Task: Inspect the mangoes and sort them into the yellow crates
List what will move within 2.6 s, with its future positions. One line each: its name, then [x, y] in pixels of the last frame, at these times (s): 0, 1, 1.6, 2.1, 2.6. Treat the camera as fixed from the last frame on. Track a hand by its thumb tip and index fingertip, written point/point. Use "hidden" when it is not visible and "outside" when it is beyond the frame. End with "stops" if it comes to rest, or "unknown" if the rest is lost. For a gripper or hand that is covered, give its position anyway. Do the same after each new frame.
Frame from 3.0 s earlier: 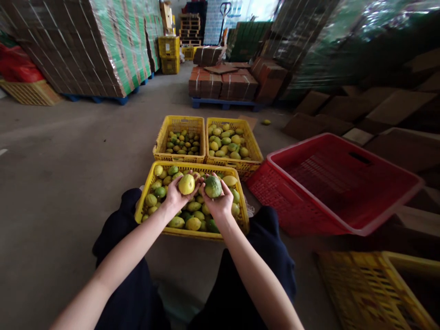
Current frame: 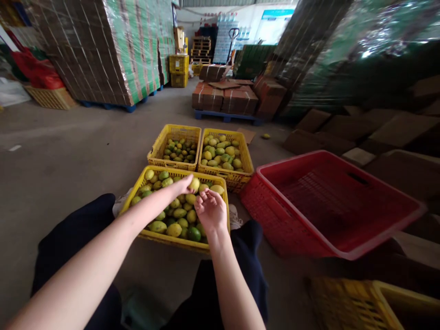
oblong yellow-green mango: hidden hidden [190, 207] [207, 200] [216, 205]
left hand: [193, 171]/[201, 176] [147, 221]/[145, 218] [155, 199]/[155, 204] [182, 213]/[189, 212] [170, 216]/[173, 214]
right hand: [207, 188]/[208, 190] [194, 190]/[193, 191] [192, 195]/[193, 195] [215, 194]/[215, 194] [224, 200]/[225, 199]

